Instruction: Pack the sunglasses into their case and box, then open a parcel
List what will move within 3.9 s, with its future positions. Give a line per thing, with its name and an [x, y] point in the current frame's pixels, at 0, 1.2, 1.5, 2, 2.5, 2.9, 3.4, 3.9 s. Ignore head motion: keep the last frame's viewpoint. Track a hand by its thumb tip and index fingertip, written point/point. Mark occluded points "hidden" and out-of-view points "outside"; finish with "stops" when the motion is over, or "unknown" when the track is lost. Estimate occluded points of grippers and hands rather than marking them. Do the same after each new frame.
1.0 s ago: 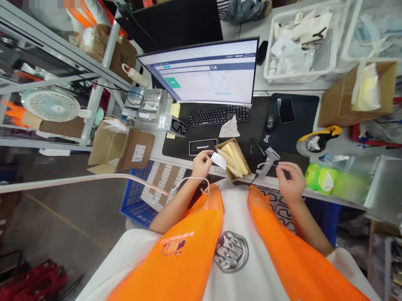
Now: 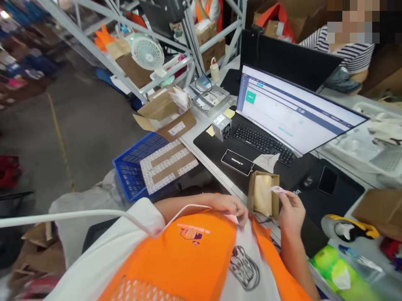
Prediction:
white barcode label: [278, 191] [212, 129] [215, 124] [219, 122] stops
left hand: [239, 220]/[232, 212] [208, 131]/[208, 133] [209, 126]/[209, 128] [213, 123]/[213, 123] stops
right hand: [280, 193]/[281, 193] [217, 124]/[216, 126] [220, 119]/[222, 116] [224, 117]/[224, 116] stops

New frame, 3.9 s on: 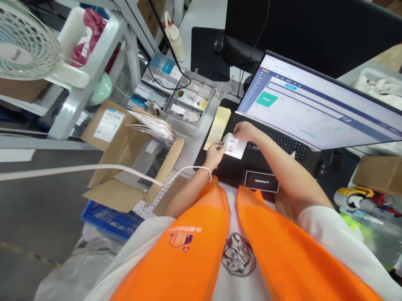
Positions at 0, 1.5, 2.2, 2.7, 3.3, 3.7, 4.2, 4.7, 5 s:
left hand: [225, 148]/[225, 152] [225, 149]/[225, 151] [225, 148]/[225, 151] [225, 149]/[225, 151] [223, 150]/[224, 153] [224, 151]/[224, 154] [220, 147]/[222, 148] [228, 148]/[227, 142] [225, 146]/[228, 142]
right hand: [237, 137]/[233, 135] [234, 135]/[234, 134] [233, 137]/[240, 134] [235, 136]/[235, 138] [227, 138]/[227, 130] [225, 146]/[222, 136] [222, 151]/[221, 137] [230, 148]/[237, 132] [227, 154]/[236, 134]

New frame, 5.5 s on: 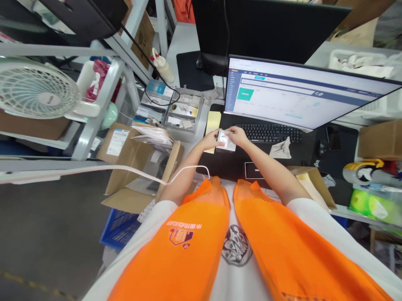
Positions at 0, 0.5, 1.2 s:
white box with sunglasses picture: [226, 141] [228, 146] [232, 147]
left hand: [223, 145]/[222, 132] [222, 132]/[222, 131] [221, 126]/[220, 130]

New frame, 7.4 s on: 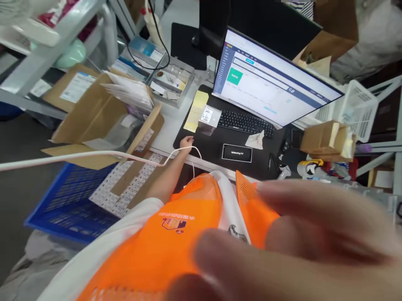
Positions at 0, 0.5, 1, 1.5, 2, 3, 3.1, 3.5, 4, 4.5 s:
white box with sunglasses picture: [209, 120] [209, 120] [199, 125] [201, 147] [205, 142] [216, 130] [215, 130] [211, 129] [211, 133] [205, 139]
box with black lettered top: [237, 153] [237, 153] [237, 152] [237, 148] [241, 150] [250, 157] [250, 155] [250, 155] [248, 157] [237, 152]
left hand: [190, 138]/[192, 135] [218, 128]/[208, 113] [185, 122]/[181, 122] [181, 141]/[184, 150] unknown
right hand: [224, 238]/[218, 228] [261, 166]/[257, 163] [247, 156]/[246, 155] [246, 163]/[244, 160] [249, 163]/[246, 162] [257, 167]/[255, 169] [258, 167]/[256, 169] [261, 167]/[258, 168] [261, 169]/[258, 169] [242, 161]/[239, 160]

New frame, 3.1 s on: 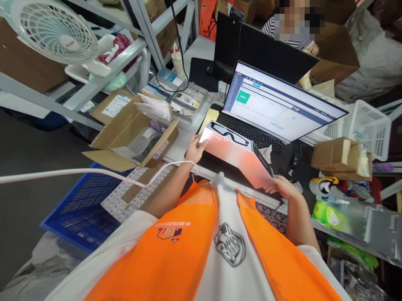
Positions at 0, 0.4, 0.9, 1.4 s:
white box with sunglasses picture: [225, 143] [222, 142] [221, 146] [215, 151]
box with black lettered top: [259, 167] [258, 167] [257, 169] [245, 164]
left hand: [207, 139]/[206, 135] [202, 138]/[201, 133] [200, 141]/[200, 132] [200, 147]/[198, 145]
right hand: [267, 181]/[265, 182] [270, 180]/[267, 181] [270, 182]/[267, 182] [250, 173]/[247, 172]

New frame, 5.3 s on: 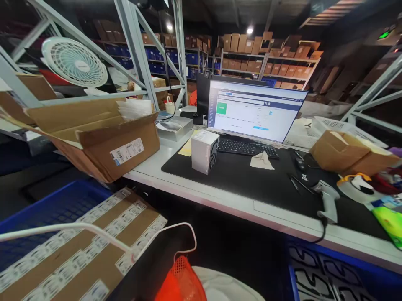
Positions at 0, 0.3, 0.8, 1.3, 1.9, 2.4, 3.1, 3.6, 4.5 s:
white barcode label: [205, 135] [205, 135] [200, 135] [193, 137] stops
white box with sunglasses picture: [205, 151] [205, 151] [201, 148] [195, 151] stops

